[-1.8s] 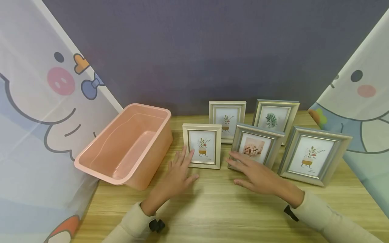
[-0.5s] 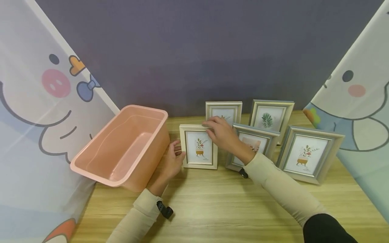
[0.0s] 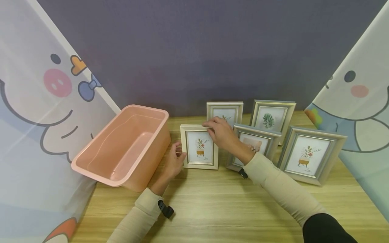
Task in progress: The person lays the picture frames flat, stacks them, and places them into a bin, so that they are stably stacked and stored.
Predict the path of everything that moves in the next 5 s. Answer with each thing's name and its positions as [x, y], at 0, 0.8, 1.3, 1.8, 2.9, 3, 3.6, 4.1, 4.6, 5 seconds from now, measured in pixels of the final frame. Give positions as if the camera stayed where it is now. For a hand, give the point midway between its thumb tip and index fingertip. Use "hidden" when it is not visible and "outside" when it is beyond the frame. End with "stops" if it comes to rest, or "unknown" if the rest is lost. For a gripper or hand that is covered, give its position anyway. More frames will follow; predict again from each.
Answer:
cream picture frame with potted plant print: [199, 147] [200, 143] [201, 147] [204, 155] [211, 165] [211, 165] [212, 166] [213, 164] stops
left hand: [182, 149] [180, 145] [181, 144] [187, 147] [202, 155] [202, 155] [203, 155] [206, 155] [194, 153] [189, 154]
right hand: [204, 128] [206, 124] [216, 133] [225, 151] [234, 158] [234, 157] [233, 158] [237, 156] [243, 156] [244, 157]

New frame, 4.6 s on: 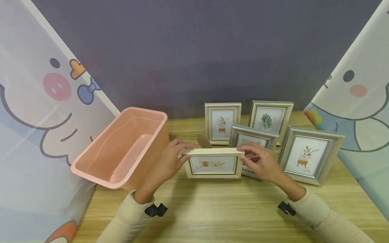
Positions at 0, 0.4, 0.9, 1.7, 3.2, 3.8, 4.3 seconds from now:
cream picture frame with potted plant print: [213, 164] [213, 165] [213, 166] [211, 169] [210, 182] [208, 193] [207, 195]
left hand: [192, 154] [187, 155] [185, 149] [183, 151] [185, 165] [186, 176] [186, 177]
right hand: [241, 156] [241, 158] [242, 159] [239, 160] [234, 168] [230, 178] [228, 178]

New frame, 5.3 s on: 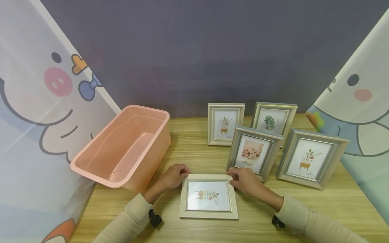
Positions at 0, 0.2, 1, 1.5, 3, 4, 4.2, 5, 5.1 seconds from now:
silver picture frame with pink flower print: [252, 153] [252, 153] [252, 153] [252, 153] [252, 154] [248, 147] [244, 147] [223, 149] [220, 149]
left hand: [187, 178] [187, 178] [201, 162] [217, 159] [233, 155] [226, 145] [223, 142] [211, 136] [209, 136]
right hand: [229, 181] [230, 180] [238, 160] [251, 136] [255, 132] [261, 128] [261, 130] [249, 138] [246, 140]

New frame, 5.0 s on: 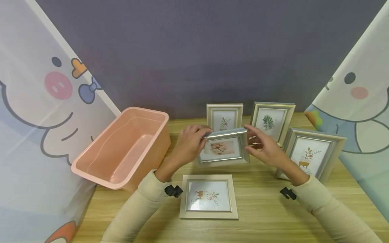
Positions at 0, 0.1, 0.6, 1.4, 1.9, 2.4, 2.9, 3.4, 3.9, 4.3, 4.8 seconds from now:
silver picture frame with pink flower print: [221, 148] [218, 149] [215, 150] [216, 151] [220, 151] [221, 151] [219, 154] [218, 153] [219, 152] [218, 154] [212, 169]
left hand: [209, 136] [208, 137] [206, 137] [201, 140] [194, 141] [193, 134] [191, 136] [191, 137] [192, 142] [191, 141] [186, 150]
right hand: [247, 138] [245, 139] [240, 144] [243, 145] [248, 145] [251, 146] [249, 147] [248, 147] [248, 146] [246, 147] [237, 154]

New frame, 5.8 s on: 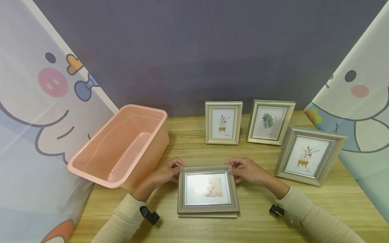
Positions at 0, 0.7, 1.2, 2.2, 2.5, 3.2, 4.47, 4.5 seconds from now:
left hand: [182, 171] [183, 175] [182, 175] [214, 155] [232, 154] [276, 159] [290, 153] [290, 153]
right hand: [228, 170] [227, 177] [227, 176] [252, 151] [279, 136] [330, 132] [326, 135] [327, 136]

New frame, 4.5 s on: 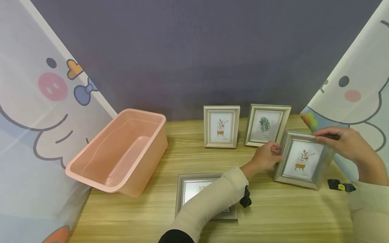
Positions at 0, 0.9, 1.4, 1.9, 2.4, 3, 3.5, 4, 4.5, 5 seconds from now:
silver picture frame with potted plant print: [303, 160] [297, 156] [282, 151] [258, 146] [238, 146] [229, 148] [228, 149] [229, 150] [233, 147] [233, 149]
left hand: [287, 155] [280, 150] [267, 143] [253, 133] [243, 132] [236, 134] [236, 136] [232, 138] [214, 136] [209, 138]
right hand: [322, 138] [317, 130] [307, 132] [292, 139] [270, 152] [263, 144] [257, 143] [257, 144] [263, 142] [264, 144]

